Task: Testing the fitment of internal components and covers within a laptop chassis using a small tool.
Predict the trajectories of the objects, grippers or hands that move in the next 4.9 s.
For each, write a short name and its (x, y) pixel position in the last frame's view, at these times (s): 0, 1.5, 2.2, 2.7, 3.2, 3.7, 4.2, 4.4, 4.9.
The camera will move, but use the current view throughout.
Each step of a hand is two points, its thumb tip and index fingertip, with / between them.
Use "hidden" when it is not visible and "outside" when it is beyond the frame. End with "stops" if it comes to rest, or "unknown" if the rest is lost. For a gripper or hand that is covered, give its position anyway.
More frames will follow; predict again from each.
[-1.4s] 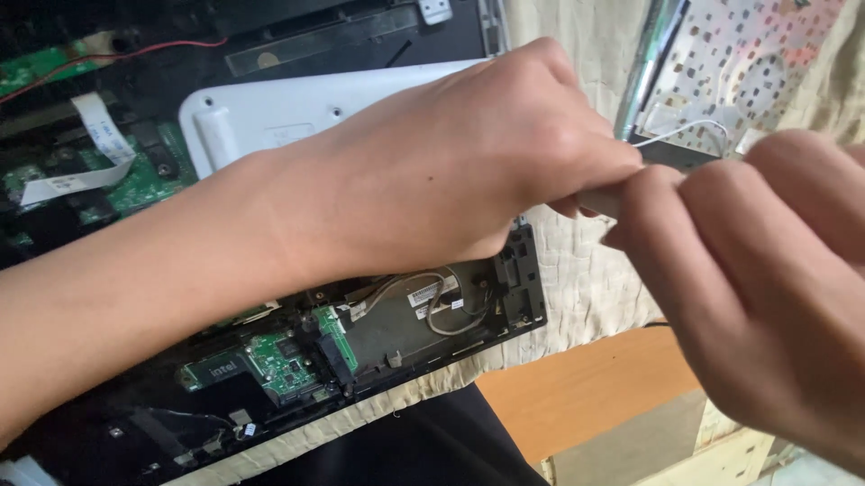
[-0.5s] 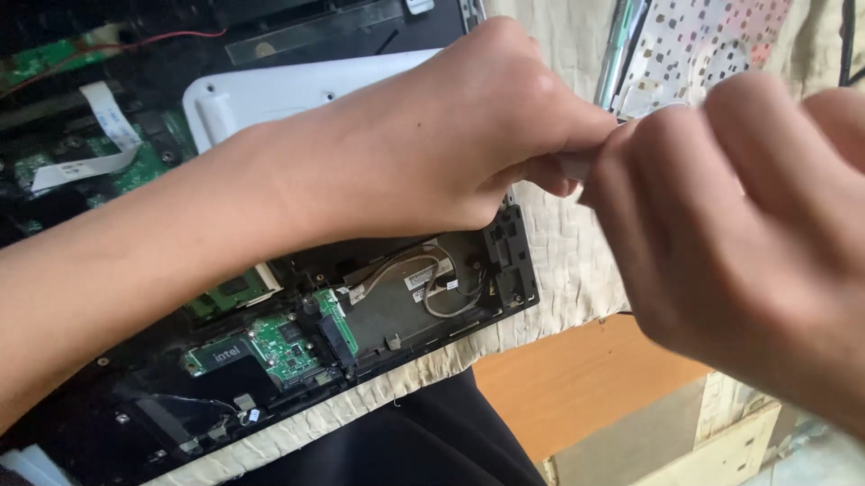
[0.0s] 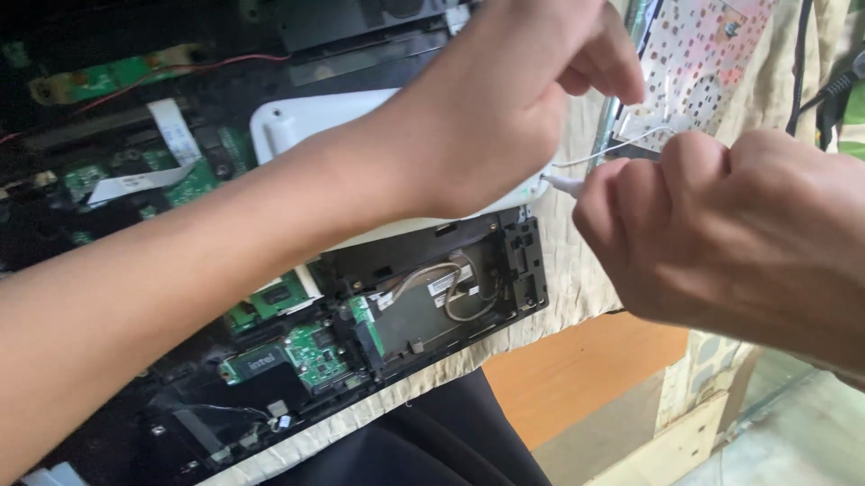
white precision screwdriver: (568, 186) hidden (589, 189) (586, 187) (583, 185) (660, 218) (669, 237) (525, 264) (415, 311)
left hand: (534, 91)/(633, 89) (570, 111)/(656, 18) (540, 105)/(662, 15) (556, 118)/(654, 20) (575, 119)/(651, 35) (566, 89)/(710, 8) outside outside outside
right hand: (649, 174)/(688, 193) (596, 209)/(589, 200) (602, 196)/(619, 209) (649, 183)/(620, 173) (554, 186)/(556, 211) (665, 205)/(599, 250) (717, 236)/(641, 216) (539, 254)/(503, 231) (409, 329)/(401, 288)

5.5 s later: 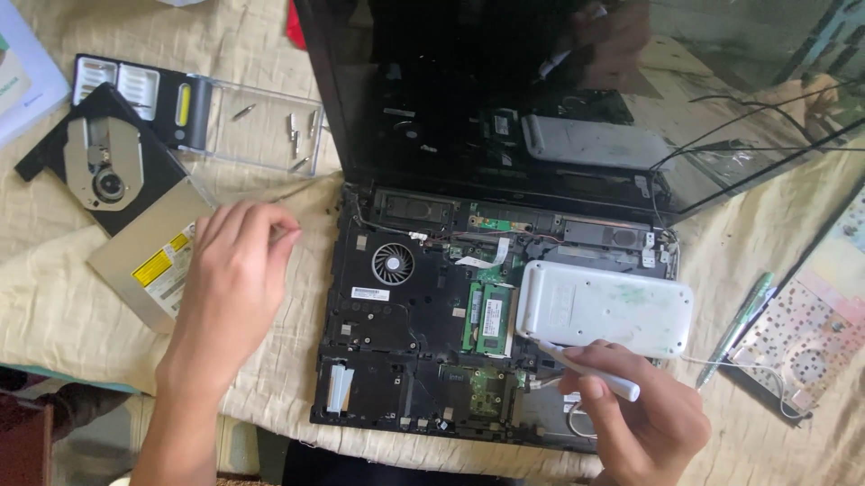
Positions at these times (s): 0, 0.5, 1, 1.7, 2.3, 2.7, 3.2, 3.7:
white precision screwdriver: (588, 370) (534, 408) (489, 398) (505, 417) (653, 392) (631, 348) (615, 339) (603, 334)
tiny dark screw: hidden (436, 353) (428, 357) (452, 395) (547, 348) (597, 324) (584, 320) (584, 323)
left hand: (295, 241)/(290, 233) (422, 356)/(416, 330) (428, 363)/(422, 356) (461, 399)/(452, 395) (548, 368)/(555, 321) (544, 320)/(572, 308) (541, 307)/(569, 309) (550, 310)/(566, 309)
right hand: (584, 375)/(571, 358) (529, 417)/(525, 401) (488, 410)/(486, 379) (496, 426)/(504, 397) (636, 395)/(649, 375) (629, 348)/(625, 333) (617, 343)/(615, 327) (604, 350)/(627, 356)

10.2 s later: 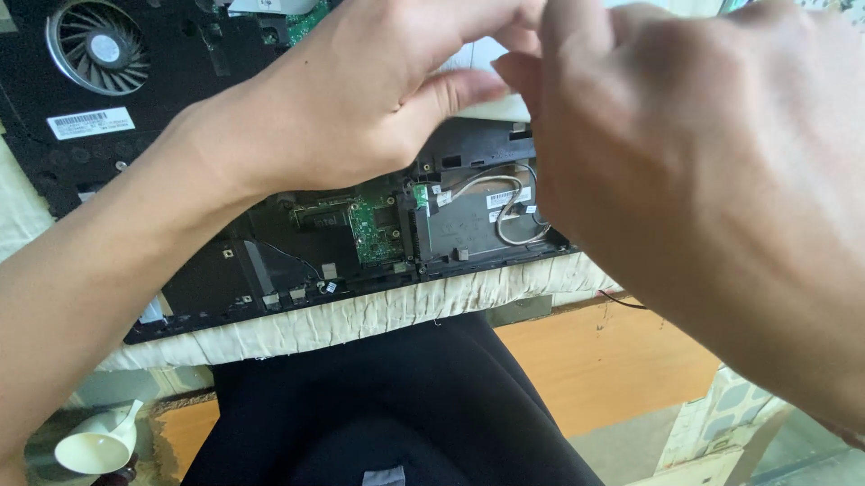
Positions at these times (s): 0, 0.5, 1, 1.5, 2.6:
white precision screwdriver: hidden hidden (552, 114) hidden (507, 126)
left hand: (513, 96)/(522, 81) (475, 149)/(519, 67) (464, 138)/(546, 46) (507, 127)/(503, 117) (508, 159)/(522, 119)

